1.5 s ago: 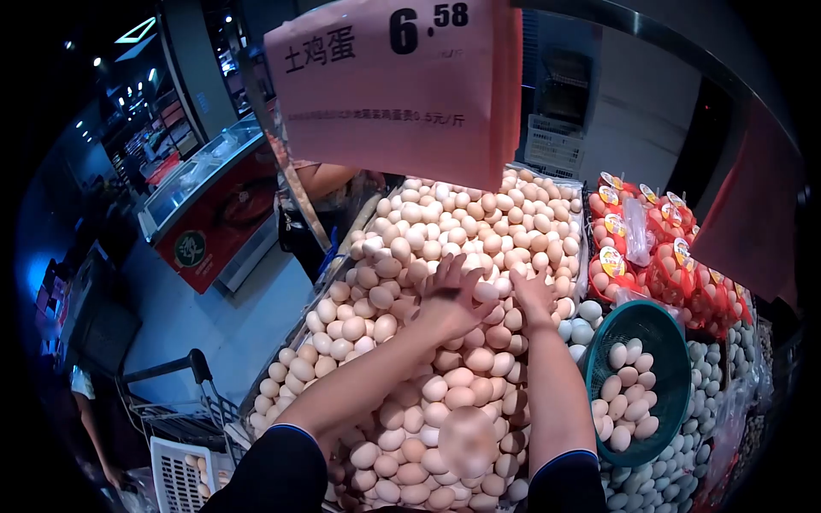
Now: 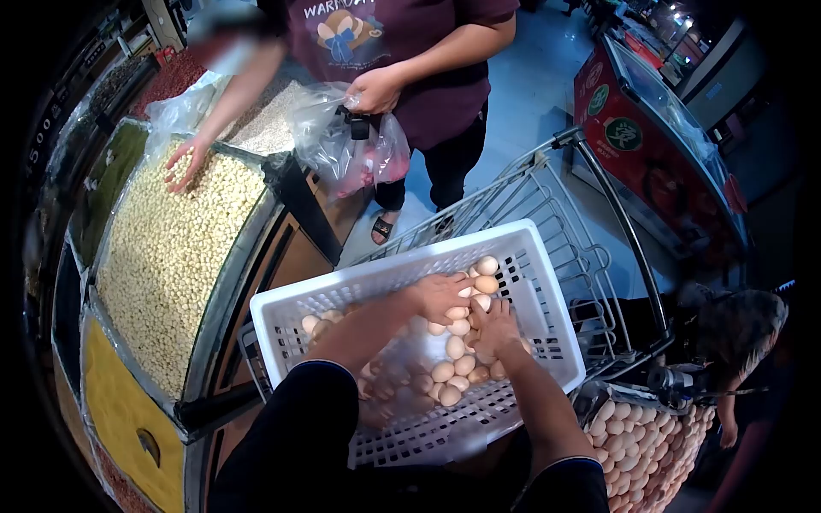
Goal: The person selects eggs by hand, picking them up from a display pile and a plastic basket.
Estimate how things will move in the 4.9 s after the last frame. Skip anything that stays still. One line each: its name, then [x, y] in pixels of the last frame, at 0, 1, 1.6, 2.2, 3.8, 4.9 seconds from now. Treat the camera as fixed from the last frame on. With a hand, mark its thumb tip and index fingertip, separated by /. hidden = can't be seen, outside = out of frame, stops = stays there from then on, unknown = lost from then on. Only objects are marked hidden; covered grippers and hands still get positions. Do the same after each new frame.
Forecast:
handful of brown and white eggs: [464, 292] [497, 286] [497, 261] [613, 388] hidden hidden
handful of eggs: hidden hidden [485, 343] [636, 466] outside hidden
left hand: [449, 321]/[466, 307] [488, 248]/[520, 273] [470, 221]/[519, 231] [628, 346]/[635, 370] outside unknown
right hand: [471, 341]/[476, 301] [485, 351]/[470, 323] [483, 350]/[467, 327] [623, 466]/[640, 461] outside unknown

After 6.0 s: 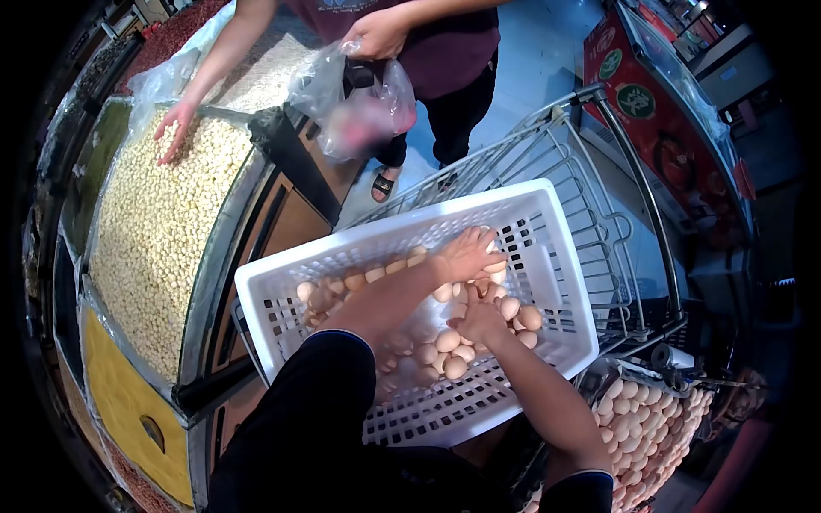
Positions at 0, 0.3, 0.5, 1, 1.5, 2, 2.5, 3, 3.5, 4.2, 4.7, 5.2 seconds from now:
handful of brown and white eggs: [488, 258] [488, 255] [487, 256] [489, 253] [495, 256] [547, 259] [662, 464] outside outside [661, 462] hidden hidden
handful of brown and pale eggs: hidden [479, 304] [477, 305] [482, 305] [479, 304] [604, 359] outside outside outside [646, 486] hidden hidden
left hand: [484, 274]/[504, 257] [488, 276]/[503, 255] [487, 275]/[502, 253] [492, 276]/[499, 252] [492, 272]/[503, 253] [540, 233]/[565, 251] [679, 435]/[681, 457] outside outside [650, 469]/[657, 468] [657, 474]/[673, 468] [488, 289]/[508, 263]
right hand: [452, 318]/[475, 284] [443, 300]/[485, 283] [448, 306]/[479, 283] [448, 304]/[479, 282] [448, 303]/[469, 289] [637, 342]/[612, 338] outside/[637, 508] outside outside [645, 483]/[648, 488] [656, 484]/[655, 486] [663, 450]/[666, 445]

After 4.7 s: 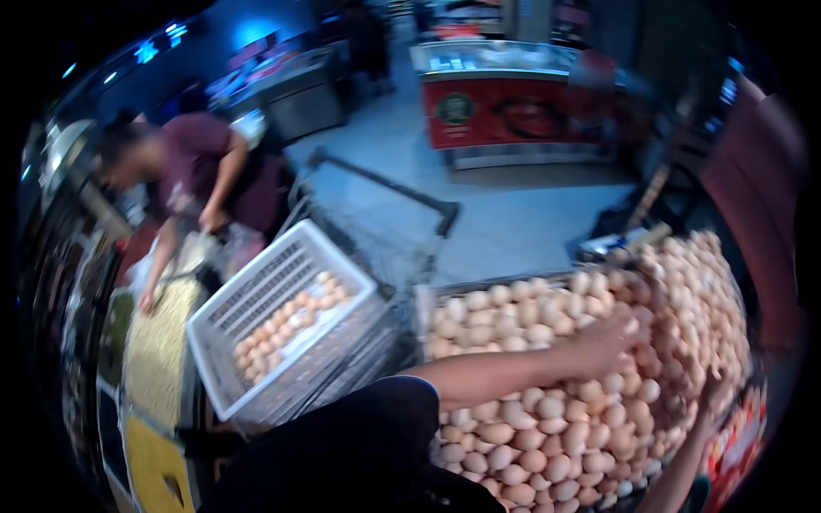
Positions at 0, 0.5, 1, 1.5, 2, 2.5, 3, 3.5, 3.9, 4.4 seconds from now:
handful of four eggs: hidden hidden hidden hidden [333, 296] [335, 299] [336, 298] [339, 294] [286, 277] [243, 244]
handful of pale eggs: hidden hidden hidden hidden hidden hidden hidden [324, 338] [321, 336] [302, 295]
left hand: [613, 354]/[635, 329] [317, 298]/[322, 278] [336, 314]/[342, 295] [340, 310]/[342, 296] [339, 310]/[343, 295] [340, 310]/[343, 296] [336, 308]/[344, 298] [338, 307]/[347, 297] [281, 273]/[301, 266] [231, 237]/[258, 226]
right hand: [710, 365]/[716, 367] [506, 314]/[512, 306] [327, 300]/[329, 291] [352, 318]/[347, 307] [342, 319]/[340, 307] [353, 327]/[357, 324] [357, 329]/[364, 329] [313, 343]/[321, 341] [301, 338]/[314, 340] [292, 285]/[300, 296]

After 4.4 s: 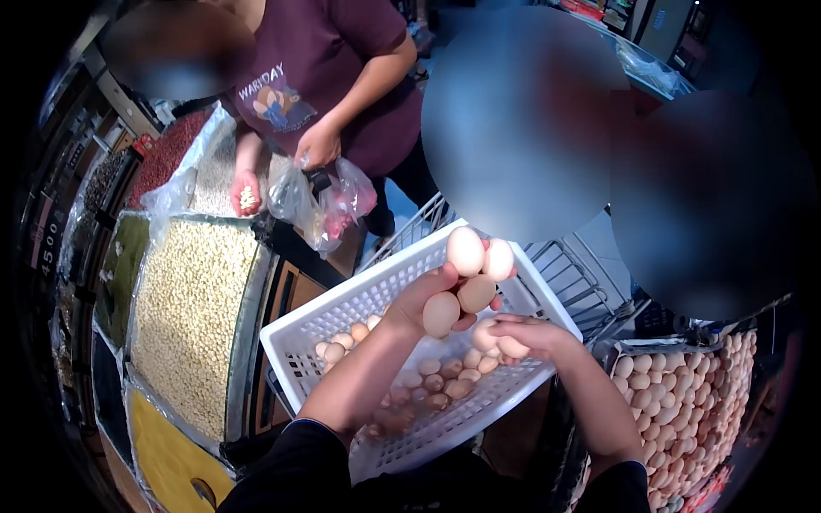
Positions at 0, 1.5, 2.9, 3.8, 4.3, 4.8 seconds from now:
handful of four eggs: [470, 278] [715, 427] hidden hidden hidden hidden
handful of pale eggs: [499, 340] [724, 439] hidden hidden hidden hidden
left hand: [451, 263]/[494, 243] [705, 447]/[716, 432] [406, 367]/[404, 327] [445, 342]/[442, 319] [435, 360]/[442, 334] [422, 356]/[435, 329]
right hand: [494, 328]/[482, 331] [724, 436]/[727, 438] [715, 407]/[712, 404] [473, 374]/[471, 341] [455, 366]/[462, 344] [449, 360]/[459, 337]

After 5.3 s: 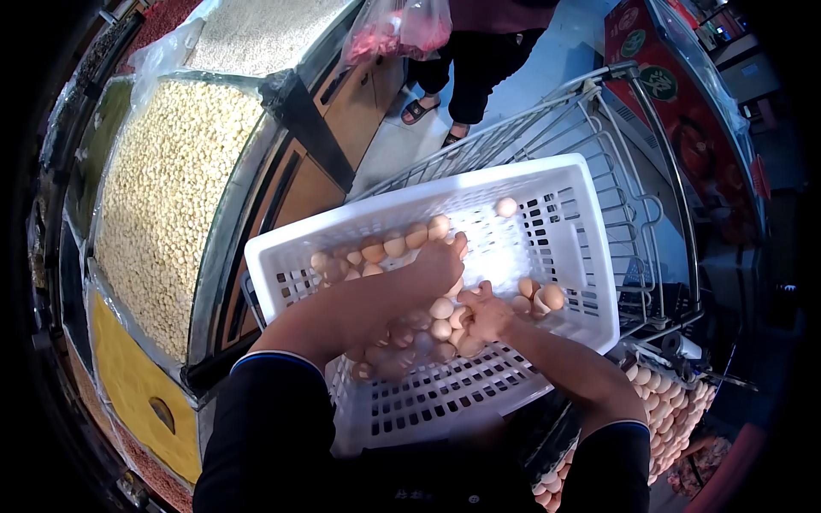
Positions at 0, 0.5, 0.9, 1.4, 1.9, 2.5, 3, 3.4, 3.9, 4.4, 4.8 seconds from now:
handful of four eggs: [450, 263] [447, 269] [447, 281] [449, 283] [581, 338] [636, 486] [642, 482] [636, 479] hidden hidden hidden
handful of three eggs: [472, 312] [488, 307] [581, 326] [601, 389] [601, 439] outside outside outside hidden hidden hidden
left hand: [444, 283]/[450, 269] [448, 298]/[459, 274] [456, 299]/[462, 279] [454, 300]/[461, 273] [584, 328]/[619, 293] [642, 494]/[650, 474] [631, 487]/[634, 485] [623, 483]/[629, 482] [669, 441]/[667, 434] [666, 454]/[673, 448] [513, 275]/[530, 256]
right hand: [465, 321]/[459, 296] [474, 328]/[476, 301] [616, 301]/[575, 302] [633, 368]/[611, 371] [632, 422]/[614, 428] outside outside outside [644, 488]/[646, 487] [669, 440]/[668, 437] [672, 450]/[672, 451]

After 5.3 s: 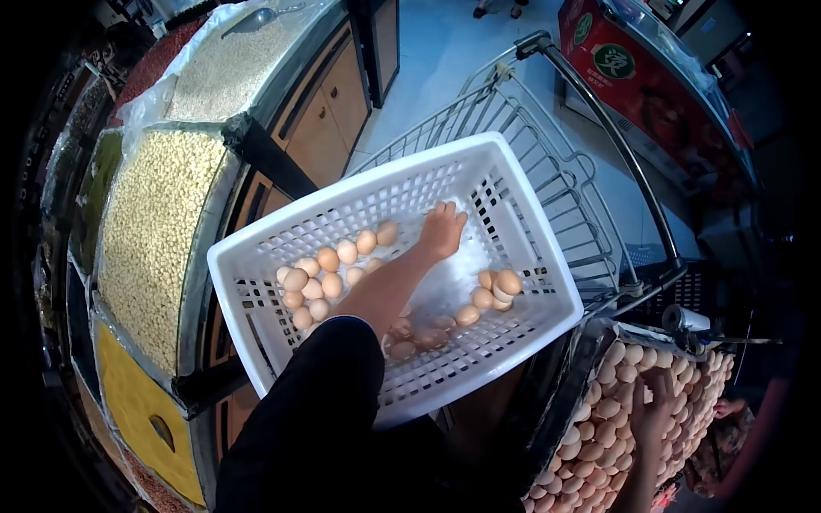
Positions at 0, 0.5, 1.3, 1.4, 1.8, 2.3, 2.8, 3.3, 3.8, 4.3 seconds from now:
handful of brown and white eggs: [450, 213] [479, 293] [457, 296] [447, 286] [316, 266] [274, 268] [264, 264] [432, 359] [615, 495] [676, 447]
handful of three eggs: hidden hidden hidden hidden [427, 339] [416, 334] [422, 315] [563, 433] outside [654, 496]
left hand: [455, 234]/[464, 224] [480, 309]/[479, 284] [462, 312]/[458, 295] [452, 292]/[447, 280] [313, 250]/[344, 247] [244, 247]/[296, 236] [239, 239]/[283, 234] [393, 303]/[469, 327] [603, 509]/[623, 489] [665, 463]/[678, 443]
right hand: [642, 382]/[645, 380] [543, 329]/[550, 323] [476, 338]/[483, 317] [449, 350]/[460, 319] [405, 345]/[421, 336] [403, 350]/[425, 324] [403, 295]/[405, 315] [610, 396]/[562, 416] outside [662, 493]/[654, 500]

